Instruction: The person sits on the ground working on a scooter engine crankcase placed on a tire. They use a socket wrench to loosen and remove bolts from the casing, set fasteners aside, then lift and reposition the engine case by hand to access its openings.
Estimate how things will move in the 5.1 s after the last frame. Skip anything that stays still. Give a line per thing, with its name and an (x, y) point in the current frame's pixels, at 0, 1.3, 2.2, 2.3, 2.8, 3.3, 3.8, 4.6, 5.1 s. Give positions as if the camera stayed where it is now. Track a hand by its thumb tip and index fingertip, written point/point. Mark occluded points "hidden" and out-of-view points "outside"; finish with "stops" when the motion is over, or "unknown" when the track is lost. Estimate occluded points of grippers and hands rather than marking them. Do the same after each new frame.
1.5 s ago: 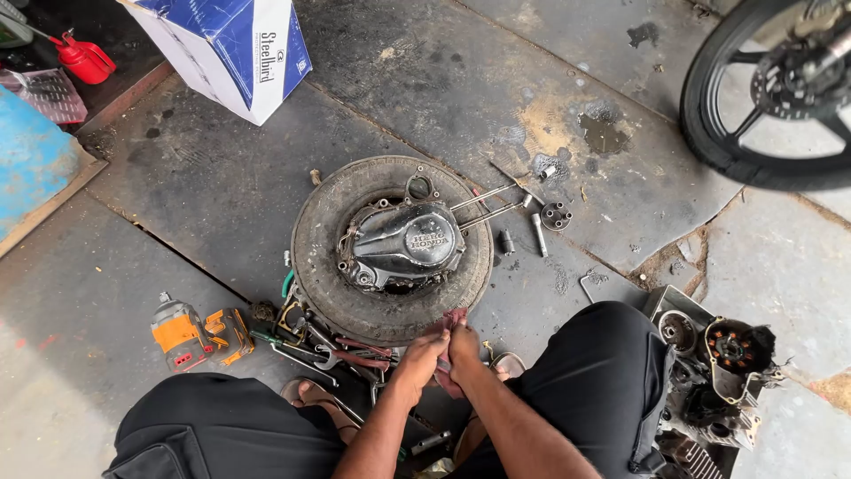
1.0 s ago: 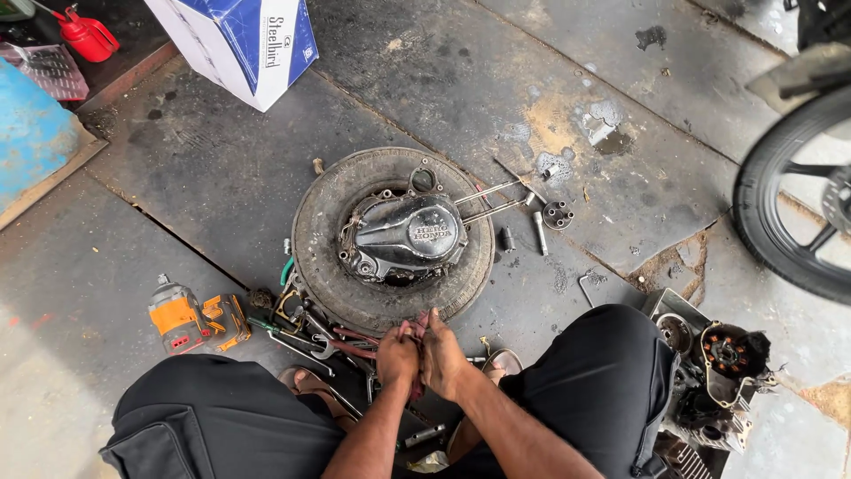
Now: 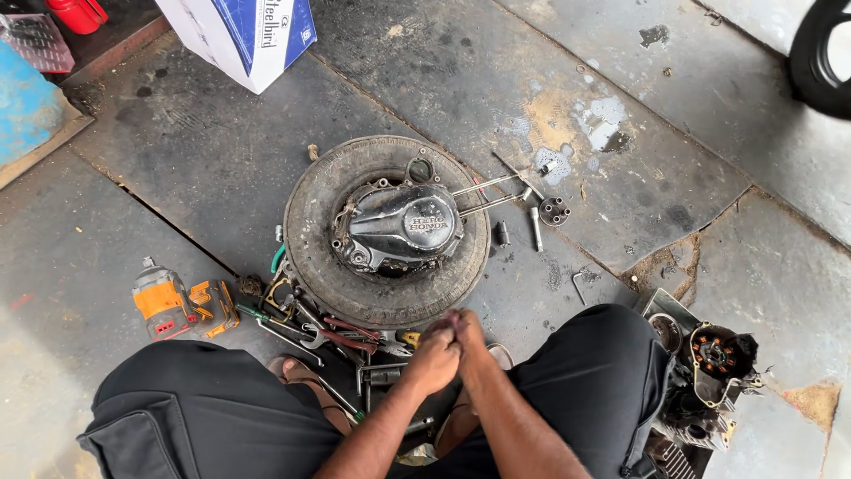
maroon cloth rag: (452, 323) (546, 267) (463, 362) (439, 370) stops
T-handle socket wrench: hidden hidden (368, 312) (363, 306) (367, 283) (392, 293) stops
left hand: (456, 342)/(452, 333) (407, 370)/(404, 365) (407, 308)/(389, 335) (379, 309)/(370, 318) (369, 302)/(364, 289) (401, 312)/(397, 311) (405, 336)/(388, 304) (416, 335)/(410, 337) (420, 310)/(418, 302)
right hand: (455, 310)/(447, 314) (584, 279)/(588, 275) (416, 340)/(416, 335) (408, 349)/(412, 339) (402, 342)/(410, 322) (403, 356)/(402, 351) (388, 357)/(390, 334) (393, 307)/(372, 316) (400, 333)/(388, 326)

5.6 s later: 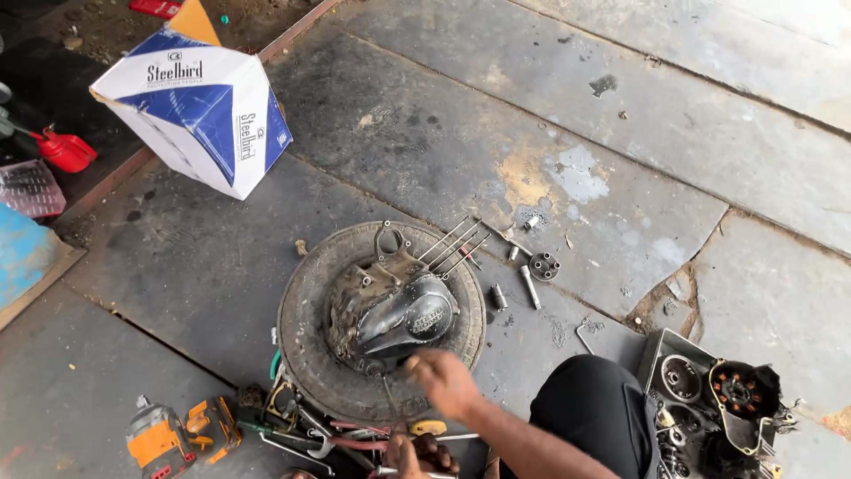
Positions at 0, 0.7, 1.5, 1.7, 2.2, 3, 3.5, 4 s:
T-handle socket wrench: (395, 412) (399, 399) (390, 403) (404, 409) (415, 392) (426, 395) (431, 391) (427, 387)
left hand: (399, 430)/(405, 415) (413, 417)/(401, 407) (410, 401)/(410, 408) (428, 400)/(426, 411) (435, 422)/(436, 411) (447, 431)/(433, 422) (454, 428)/(435, 403) (453, 423)/(440, 420)
right hand: (410, 373)/(414, 379) (440, 411)/(422, 347) (423, 418)/(417, 400) (426, 415)/(414, 395) (427, 400)/(422, 387) (427, 383)/(427, 378) (427, 393)/(421, 386) (425, 389)/(422, 398)

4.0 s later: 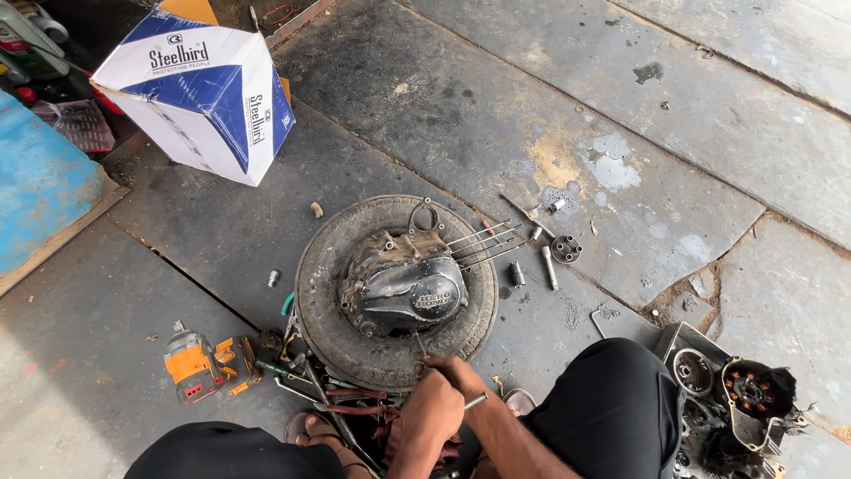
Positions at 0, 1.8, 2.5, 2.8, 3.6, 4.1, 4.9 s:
T-handle socket wrench: (425, 359) (404, 372) (342, 319) (375, 367) (383, 357) (391, 368) (392, 377)
engine crankcase with black cover: (404, 283) (404, 283) (412, 268) (399, 270) stops
left hand: (448, 394)/(436, 392) (431, 404)/(439, 425) (361, 328)/(361, 326) (396, 397)/(376, 382) (411, 396)/(381, 371) (409, 400)/(405, 397) (403, 395)/(401, 380)
right hand: (424, 362)/(420, 370) (495, 275)/(490, 274) (469, 243)/(476, 235) (451, 259)/(456, 247) (394, 360)/(371, 385) (389, 389)/(385, 399) (412, 361)/(414, 347)

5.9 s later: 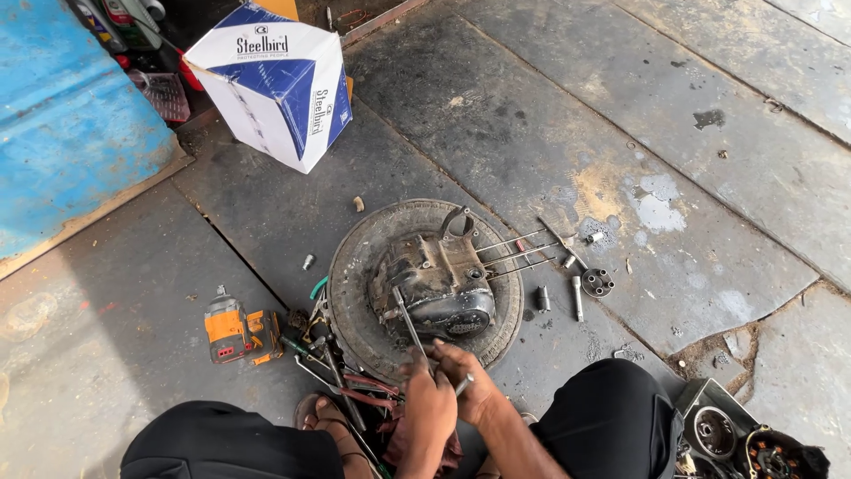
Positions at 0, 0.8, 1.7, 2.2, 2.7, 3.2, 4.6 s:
T-handle socket wrench: (416, 342) (411, 343) (416, 363) (431, 372) (460, 381) (469, 374) (467, 363)
left hand: (438, 372)/(415, 346) (424, 394)/(430, 376) (431, 377)/(439, 383) (445, 394)/(444, 393) (467, 392)/(462, 389) (485, 394)/(457, 360) (489, 431)/(494, 421)
right hand: (438, 341)/(411, 352) (412, 373)/(420, 369) (397, 476)/(409, 453) (424, 472)/(449, 414) (504, 421)/(477, 406) (520, 412)/(486, 396) (467, 392)/(474, 389)

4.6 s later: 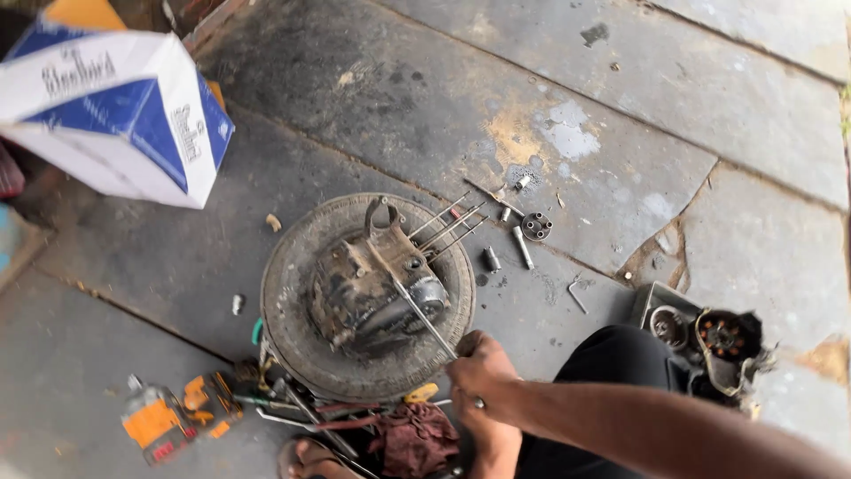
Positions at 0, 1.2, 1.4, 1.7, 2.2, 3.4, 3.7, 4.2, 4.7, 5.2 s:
T-handle socket wrench: (437, 335) (452, 348) (453, 351) (451, 354) (456, 348) (460, 309) (458, 313) (456, 312) (465, 314) (476, 322)
left hand: (477, 391)/(478, 379) (454, 334)/(463, 349) (458, 338)/(464, 353) (459, 344)/(464, 357) (481, 356)/(478, 350) (488, 329)/(451, 311) (476, 333)/(461, 321) (496, 313)/(502, 317) (480, 320)/(485, 331) (484, 325)/(485, 329)
right hand: (446, 364)/(452, 358) (490, 424)/(515, 397) (490, 405)/(511, 381) (483, 438)/(501, 427) (496, 406)/(493, 383) (513, 289)/(486, 300) (468, 298)/(461, 325) (475, 340)/(476, 322) (509, 361)/(501, 368) (527, 362)/(525, 366)

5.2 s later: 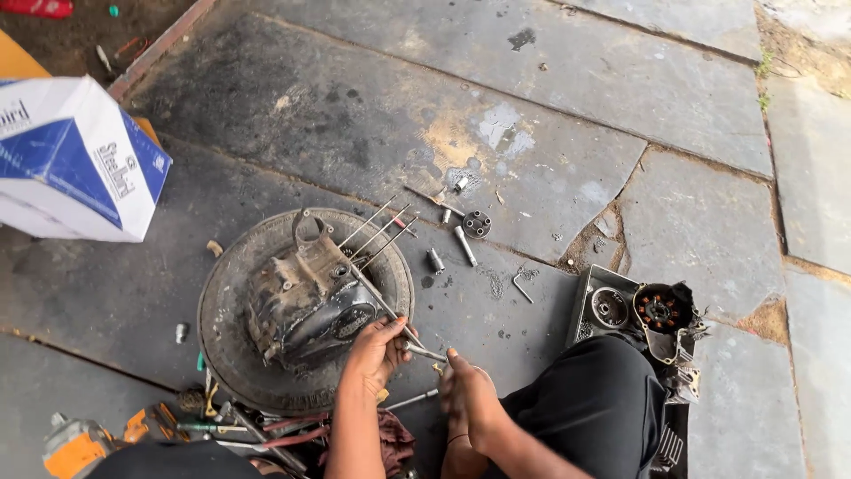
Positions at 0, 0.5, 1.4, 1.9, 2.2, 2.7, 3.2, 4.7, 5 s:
T-handle socket wrench: (395, 318) (395, 322) (405, 343) (407, 340) (402, 335) (405, 327) (409, 339) stops
left hand: (403, 320)/(404, 324) (417, 331)/(419, 330) (430, 364)/(422, 359) (439, 364)/(401, 349) (448, 376)/(404, 346) (448, 366)/(409, 338) (434, 360)/(408, 342) (438, 366)/(419, 365) (437, 364)/(423, 360)
right hand: (448, 352)/(451, 357) (465, 349)/(476, 331) (485, 324)/(481, 320) (465, 330)/(453, 343) (466, 343)/(455, 353) (464, 331)/(464, 340) (446, 318)/(441, 341) (472, 344)/(473, 353) (474, 338)/(475, 349)

